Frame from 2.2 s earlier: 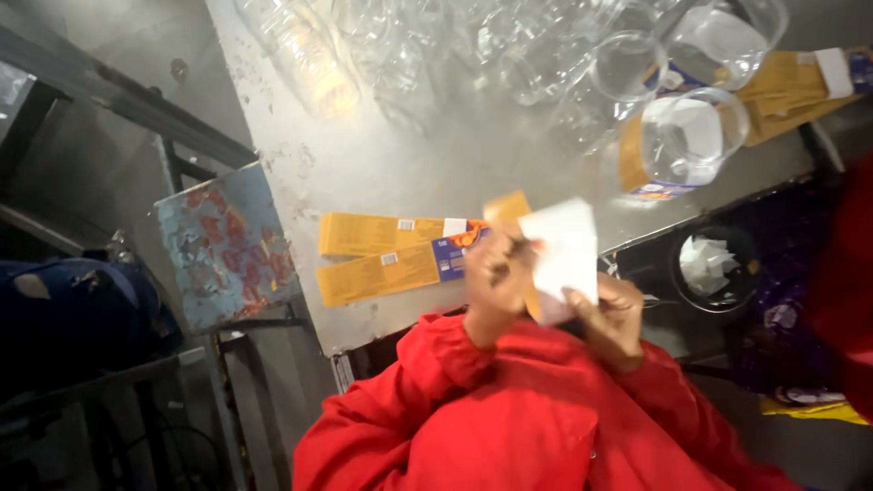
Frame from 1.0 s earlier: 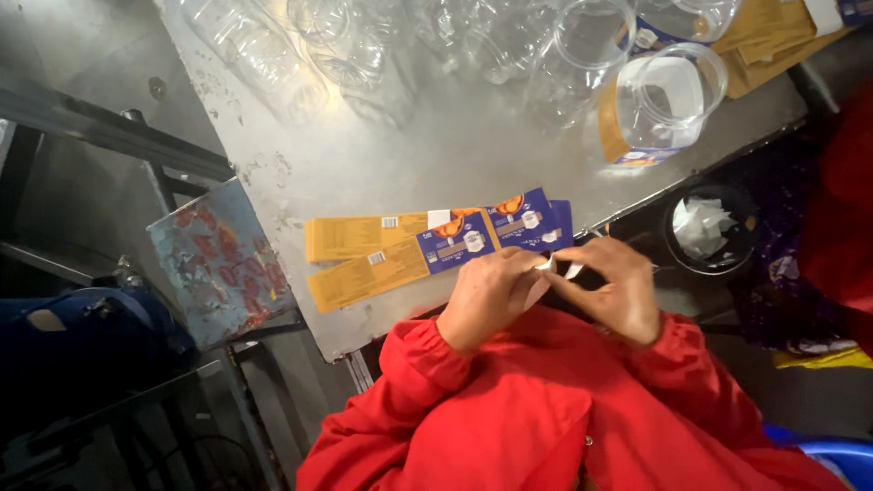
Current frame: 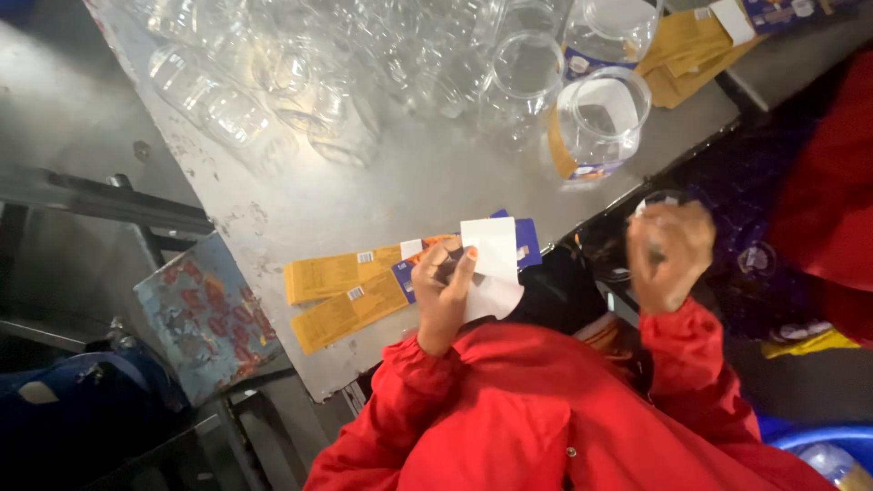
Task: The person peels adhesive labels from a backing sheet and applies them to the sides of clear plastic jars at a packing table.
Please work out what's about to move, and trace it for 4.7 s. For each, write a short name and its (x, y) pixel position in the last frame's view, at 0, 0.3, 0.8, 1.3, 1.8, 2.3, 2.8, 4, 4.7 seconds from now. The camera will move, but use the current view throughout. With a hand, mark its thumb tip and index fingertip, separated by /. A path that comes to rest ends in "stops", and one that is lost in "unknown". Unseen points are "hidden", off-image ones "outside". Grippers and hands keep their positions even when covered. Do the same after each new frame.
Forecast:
clear plastic jar with label: (597, 125) (597, 125) (597, 125) (597, 125) (597, 125) (597, 125) (597, 125) (582, 124) (587, 216)
clear plastic jar with label: (608, 34) (608, 34) (608, 34) (608, 34) (608, 34) (608, 34) (608, 34) (608, 34) (599, 127)
clear plastic jar: (518, 89) (518, 89) (518, 109) (520, 334) (526, 321) (570, 260) (557, 253) (466, 174) (498, 178)
purple and yellow label: (491, 266) (543, 256) (604, 262) (620, 331) (525, 344) (557, 270) (564, 263) (492, 197) (471, 177)
left hand: (471, 255)/(472, 247) (539, 240)/(536, 216) (518, 140)/(519, 121) (522, 307)/(512, 296) (503, 335)/(525, 277) (524, 269)/(519, 220) (532, 262)/(512, 215) (508, 202)/(492, 171) (524, 233)/(555, 202)
right hand: (632, 214)/(638, 225) (563, 285)/(562, 268) (646, 260)/(641, 253) (635, 300)/(633, 299) (605, 319)/(617, 297) (611, 264)/(618, 262) (552, 321)/(562, 321) (600, 88)/(634, 12) (591, 188)/(561, 160)

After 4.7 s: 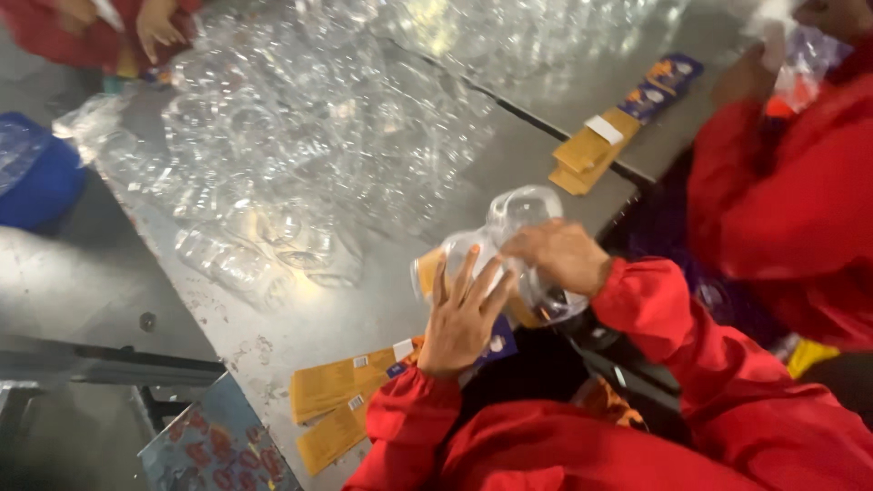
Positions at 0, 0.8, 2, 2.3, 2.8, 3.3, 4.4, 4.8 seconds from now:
clear plastic jar with label: (546, 289) outside hidden hidden hidden hidden hidden hidden
clear plastic jar with label: (524, 218) outside hidden hidden hidden hidden hidden hidden
purple and yellow label: hidden hidden (437, 335) (436, 331) (494, 317) (542, 392) (471, 380) (483, 384)
left hand: (490, 305)/(505, 275) (489, 357)/(470, 317) (431, 359)/(428, 355) (432, 358)/(436, 354) (443, 349)/(428, 319) (496, 402)/(481, 353) (465, 388)/(465, 377) (480, 386)/(476, 379)
right hand: (534, 262)/(504, 246) outside (476, 333)/(465, 325) (482, 330)/(471, 325) (567, 288)/(568, 290) (550, 395)/(551, 387) (564, 325)/(561, 325) (593, 294)/(592, 294)

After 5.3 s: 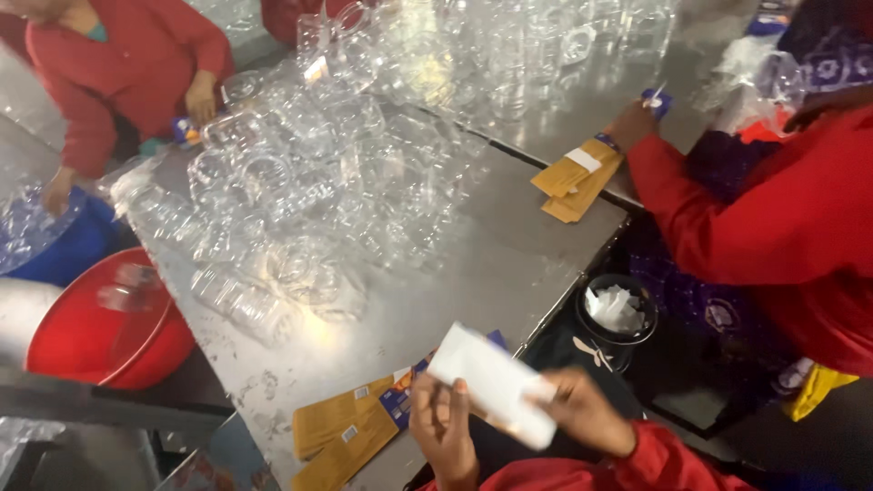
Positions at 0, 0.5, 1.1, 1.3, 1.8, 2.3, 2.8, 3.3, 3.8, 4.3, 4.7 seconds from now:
clear plastic jar: hidden hidden hidden hidden hidden hidden hidden hidden (430, 386) (470, 419) (489, 390)
purple and yellow label: (491, 386) (512, 396) (489, 423) (491, 426) (486, 407) (530, 368) (573, 346) (567, 344) (565, 355) (498, 433) (490, 402)
clear plastic jar: hidden hidden hidden hidden hidden hidden hidden (414, 262) (388, 259) stops
left hand: (459, 384)/(449, 371) (464, 402)/(461, 402) (501, 418)/(495, 412) (501, 416)/(497, 411) (479, 401)/(478, 393) (502, 338)/(485, 309) (394, 189)/(404, 137) (424, 295)/(395, 235) (425, 348)/(411, 343) (488, 443)/(493, 388) (485, 409)/(482, 354)
right hand: (524, 395)/(515, 392) (563, 385)/(555, 373) (504, 409)/(502, 394) (512, 407)/(507, 402) (588, 286)/(589, 284) (558, 355)/(552, 343) (600, 348)/(596, 336) (595, 344)/(590, 332) (607, 336)/(603, 329) (528, 414)/(533, 405) (562, 393)/(569, 375)

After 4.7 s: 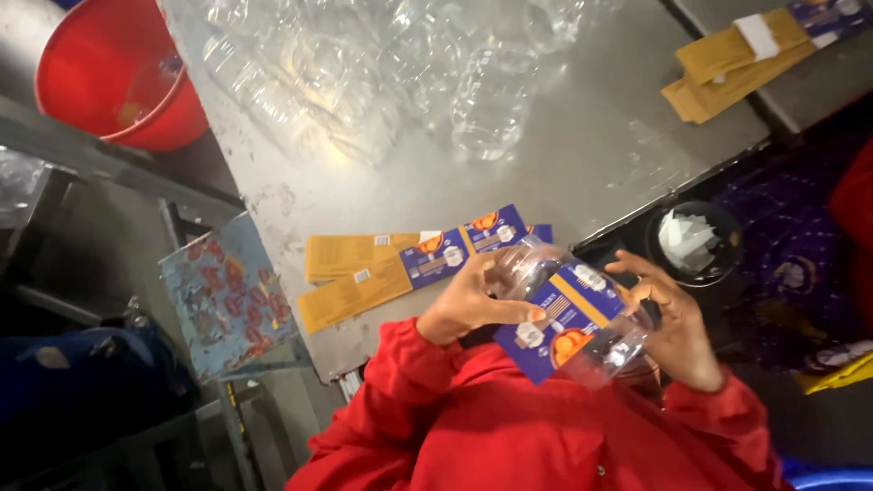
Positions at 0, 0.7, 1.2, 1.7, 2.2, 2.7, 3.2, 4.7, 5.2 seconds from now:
clear plastic jar: (573, 311) (572, 271) (566, 285) (646, 151) (658, 141) stops
purple and yellow label: (562, 321) (581, 281) (607, 287) (615, 179) (627, 174) stops
purple and yellow label: hidden hidden hidden hidden (432, 255) (594, 224) (589, 206) (537, 282) (517, 248)
left hand: (540, 317)/(556, 257) (562, 274)/(542, 226) (591, 328)/(575, 269) (507, 248)/(487, 203) (480, 254)/(472, 257) (481, 258)/(473, 212) (512, 274)/(485, 216) (532, 276)/(537, 271) (512, 243)/(503, 222)
right hand: (614, 324)/(634, 311) (565, 336)/(575, 335) (606, 297)/(622, 230) (605, 200)/(702, 132) (539, 257)/(552, 223) (728, 215)/(727, 218) (739, 250)/(739, 252) (582, 259)/(571, 261) (538, 282)/(534, 274)

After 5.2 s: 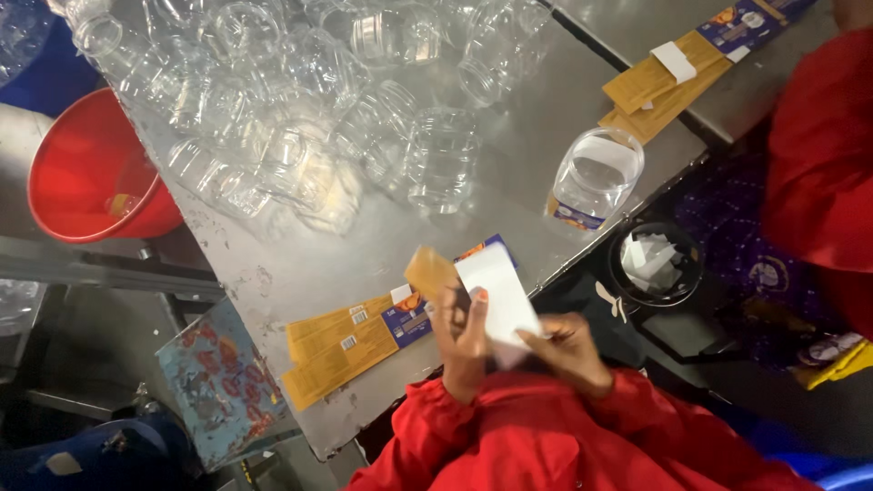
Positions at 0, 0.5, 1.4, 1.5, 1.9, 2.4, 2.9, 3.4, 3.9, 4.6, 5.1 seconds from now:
clear plastic jar: (441, 161) (441, 161) (441, 161) (441, 161) (441, 161) (441, 161) (441, 161) (456, 206) (516, 368) (555, 349) (561, 309)
purple and yellow label: (491, 303) (514, 343) (522, 351) (519, 347) (530, 348) (495, 322) (555, 326) (595, 318) (601, 363) (560, 348) (562, 317)
left hand: (485, 301)/(472, 280) (457, 327)/(459, 331) (517, 337)/(520, 330) (510, 331)/(516, 322) (522, 333)/(527, 320) (477, 306)/(478, 294) (511, 296)/(489, 262) (442, 229)/(448, 225) (502, 385)/(517, 343) (522, 360)/(530, 298) (532, 318)/(513, 269)
right hand: (519, 332)/(513, 323) (570, 331)/(570, 330) (533, 323)/(531, 318) (559, 295)/(553, 303) (534, 315)/(534, 312) (646, 243)/(654, 245) (587, 309)/(580, 303) (629, 317)/(624, 309) (607, 333)/(607, 328) (607, 328)/(619, 314) (587, 350)/(586, 336)

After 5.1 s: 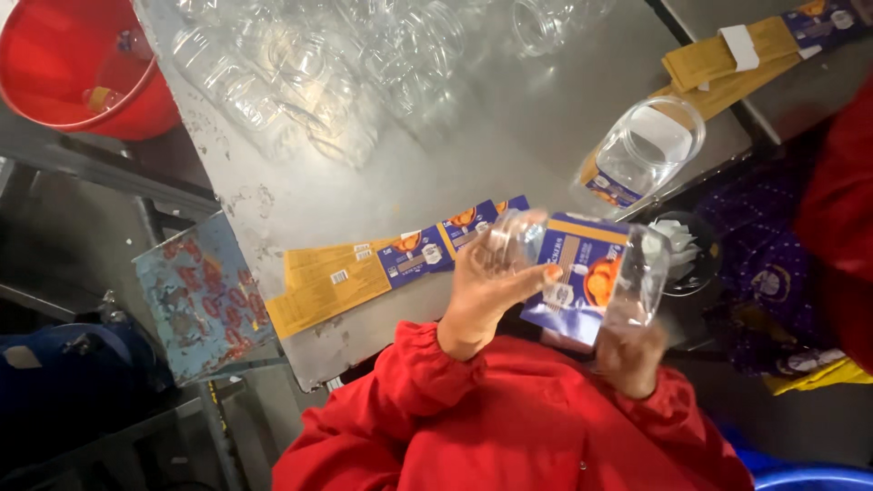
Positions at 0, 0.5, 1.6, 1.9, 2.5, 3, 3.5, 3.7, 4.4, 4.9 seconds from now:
clear plastic jar: (580, 270) (573, 268) (629, 180) (560, 108) stops
purple and yellow label: (576, 280) (590, 270) (612, 212) (551, 136) stops
purple and yellow label: hidden hidden hidden (414, 266) (602, 187) (640, 209) (533, 240) (533, 248) (531, 252) (536, 270)
purple and yellow label: hidden hidden hidden hidden hidden (398, 254) (412, 241) stops
left hand: (550, 273)/(538, 220) (562, 288)/(543, 228) (492, 270)/(476, 226) (482, 266)/(480, 261) (479, 265)/(468, 222) (488, 257)/(426, 203) (527, 302)/(532, 295) (529, 314)/(527, 306) (524, 312)/(522, 312) (516, 292)/(515, 290)
right hand: (586, 321)/(588, 307) (573, 332)/(578, 328) (582, 220)/(688, 156) (580, 226)/(623, 197) (722, 220)/(726, 221) (769, 251)/(767, 259) (541, 305)/(550, 287) (538, 300)/(536, 288) (540, 306)/(541, 296) (575, 299)/(571, 265)

